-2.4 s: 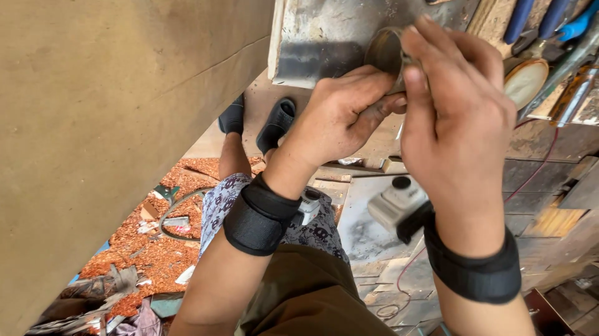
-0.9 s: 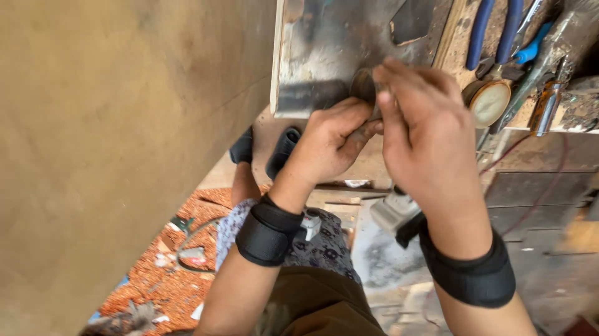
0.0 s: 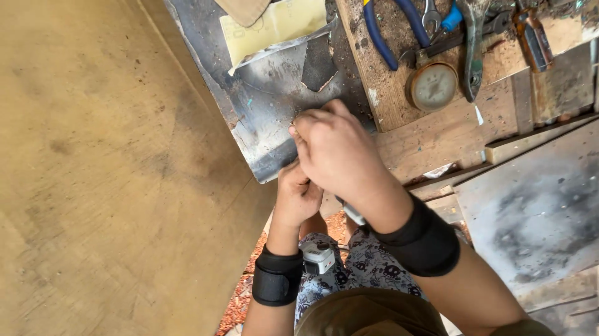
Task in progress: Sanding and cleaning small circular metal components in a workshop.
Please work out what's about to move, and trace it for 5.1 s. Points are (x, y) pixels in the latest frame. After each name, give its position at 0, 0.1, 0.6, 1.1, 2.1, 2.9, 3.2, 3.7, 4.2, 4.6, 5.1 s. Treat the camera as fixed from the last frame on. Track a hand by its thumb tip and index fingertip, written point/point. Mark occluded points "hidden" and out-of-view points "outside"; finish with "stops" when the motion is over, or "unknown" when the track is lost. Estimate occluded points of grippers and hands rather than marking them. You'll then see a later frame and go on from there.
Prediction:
notched metal ring: (310, 146) (311, 147) (312, 136) (309, 135) (305, 135) (306, 131) (309, 132) (304, 130) (300, 131) stops
folded gray sandpaper with yellow backing: hidden hidden (371, 126) (336, 135) (321, 131) (333, 137) (326, 133) (322, 126) (320, 135) (320, 141) (318, 133)
left hand: (323, 171)/(327, 165) (329, 170)/(327, 157) (331, 153)/(339, 143) (322, 154)/(324, 147) (316, 152)/(321, 148) (318, 152)/(312, 148) (319, 154)/(314, 148) (311, 151)/(307, 145) (308, 151)/(304, 145) (310, 153)/(304, 147) (311, 155)/(304, 147)
right hand: (298, 136)/(299, 130) (315, 122)/(308, 112) (371, 128)/(359, 116) (332, 145)/(325, 124) (305, 140)/(311, 112) (322, 133)/(339, 132) (310, 130)/(331, 131) (311, 134)/(326, 131) (305, 129)/(326, 137) (306, 135)/(326, 143) (306, 131)/(320, 129)

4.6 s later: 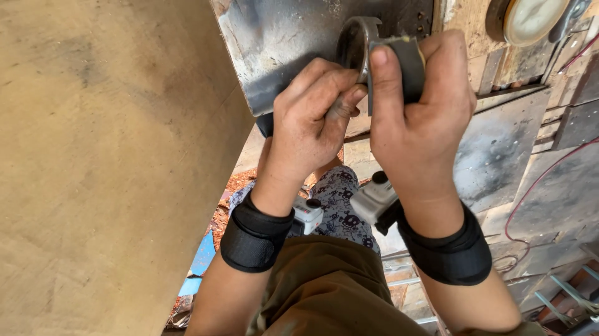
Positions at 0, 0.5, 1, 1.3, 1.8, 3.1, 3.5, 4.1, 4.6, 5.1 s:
notched metal ring: (358, 49) (357, 51) (353, 49) (354, 51) (353, 48) (360, 51) (362, 62) (356, 37) (348, 47) (319, 47)
folded gray sandpaper with yellow backing: (400, 71) (404, 55) (402, 35) (400, 38) (398, 40) (399, 56) (395, 26) (434, 51) (442, 58) (444, 44)
left hand: (362, 87)/(360, 75) (364, 90)/(360, 76) (362, 89)/(361, 74) (362, 89)/(361, 76) (360, 87)/(358, 73) (361, 91)/(361, 77) (364, 97)/(361, 92) (368, 76)/(369, 71) (355, 80)/(361, 71) (350, 80)/(349, 49)
right hand: (382, 54)/(403, 76) (387, 48)/(405, 50) (378, 51)/(406, 64) (389, 41)/(402, 28) (388, 44)/(399, 38) (387, 45)/(404, 47) outside (442, 13)/(426, 44) (478, 2)/(438, 49) (418, 42)/(419, 11)

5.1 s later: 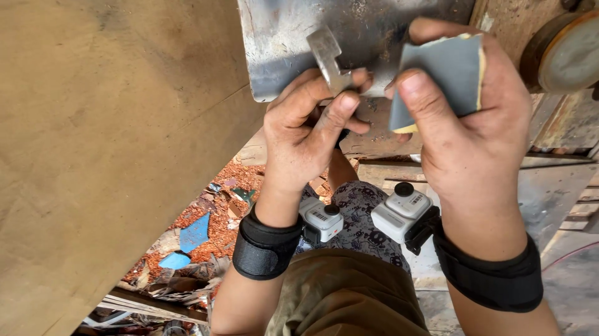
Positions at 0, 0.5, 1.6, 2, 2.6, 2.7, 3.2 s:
notched metal ring: (329, 61) (332, 64) (343, 77) (335, 70) (344, 106) (331, 78) (369, 62)
folded gray sandpaper with yellow backing: (440, 80) (420, 93) (378, 71) (370, 89) (408, 79) (456, 45) (433, 97)
left hand: (352, 97)/(359, 69) (264, 78)/(336, 30) (321, 55)/(349, 63) (311, 48)/(338, 50) (319, 129)/(318, 118) (315, 120)/(310, 115) (357, 96)/(358, 85)
right hand: (412, 72)/(423, 44) (390, 82)/(407, 64) (357, 87)/(375, 91) (351, 82)/(366, 82) (383, 61)/(396, 64) (417, 44)/(425, 36) (428, 92)/(429, 71)

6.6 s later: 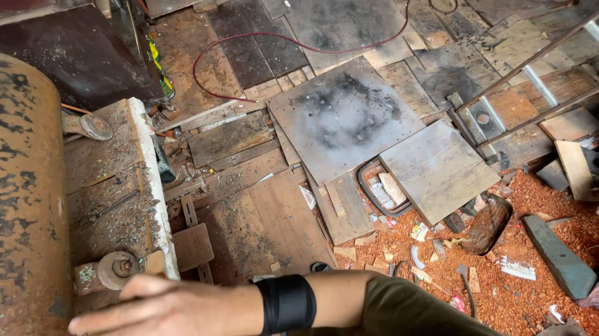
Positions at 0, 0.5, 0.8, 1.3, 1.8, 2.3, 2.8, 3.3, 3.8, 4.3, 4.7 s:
notched metal ring: hidden hidden hidden hidden (131, 306) (122, 316) (113, 316) (112, 318) (113, 324) (103, 327) (97, 333)
folded gray sandpaper with yellow backing: hidden hidden hidden (150, 312) (144, 321) hidden hidden hidden hidden hidden (68, 324)
right hand: outside/(106, 331) outside/(104, 330) outside/(91, 335) (135, 303)/(95, 289) (128, 310)/(90, 296) (110, 327)/(68, 318) (111, 324)/(62, 316) (99, 326)/(61, 319) outside/(58, 325) outside/(40, 333) (62, 333)/(33, 323)

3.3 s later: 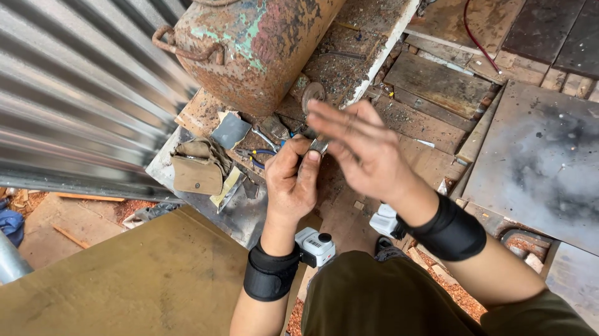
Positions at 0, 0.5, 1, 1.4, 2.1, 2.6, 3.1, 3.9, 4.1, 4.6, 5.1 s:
notched metal ring: (318, 144) (313, 149) (304, 146) (297, 148) (272, 145) (278, 154) (287, 161) (264, 174) (273, 171) (258, 182) (237, 157)
folded gray sandpaper with yellow backing: hidden hidden hidden (305, 125) (286, 127) (273, 129) (278, 136) (302, 163) (297, 166) (320, 160) (285, 179)
left hand: (314, 151)/(311, 156) (308, 156)/(308, 161) (293, 158)/(295, 159) (289, 159)/(290, 161) (267, 161)/(269, 166) (268, 170)/(269, 175) (270, 172)/(271, 176) (257, 199)/(271, 190) (280, 196)/(289, 185) (272, 213)/(274, 195) (254, 178)/(250, 160)
right hand: (326, 141)/(312, 117) (325, 145)/(310, 119) (310, 142)/(295, 116) (301, 127)/(284, 106) (279, 132)/(260, 112) (280, 114)/(260, 111) (285, 114)/(263, 117) (278, 158)/(257, 139) (280, 163)/(251, 144) (296, 161)/(308, 147) (269, 191)/(269, 172)

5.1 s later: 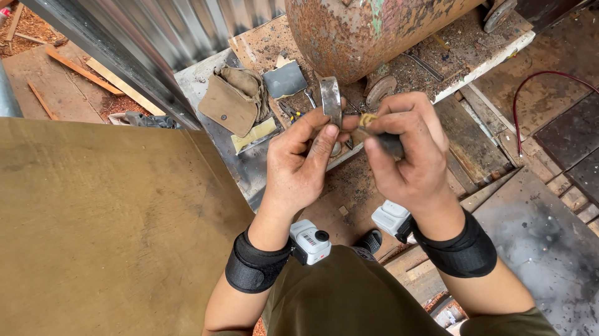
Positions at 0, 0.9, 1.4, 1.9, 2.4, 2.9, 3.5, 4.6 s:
notched metal ring: (330, 103) (333, 108) (310, 111) (310, 118) (288, 118) (292, 137) (290, 115) (319, 139)
folded gray sandpaper with yellow backing: (384, 137) (367, 127) (378, 94) (335, 107) (338, 134) (316, 160) (315, 156) (340, 105)
left hand: (333, 130)/(339, 112) (310, 185)/(334, 114) (278, 125)/(299, 110) (256, 119)/(284, 81) (247, 107)/(288, 87) (267, 141)/(304, 110) (266, 118)/(283, 87) (306, 113)/(336, 100)
right hand: (360, 143)/(373, 124) (352, 129)/(345, 105) (372, 97)/(366, 78) (323, 103)/(325, 89) (322, 133)/(320, 106) (329, 156)/(311, 137) (318, 156)/(301, 132) (340, 123)/(340, 132)

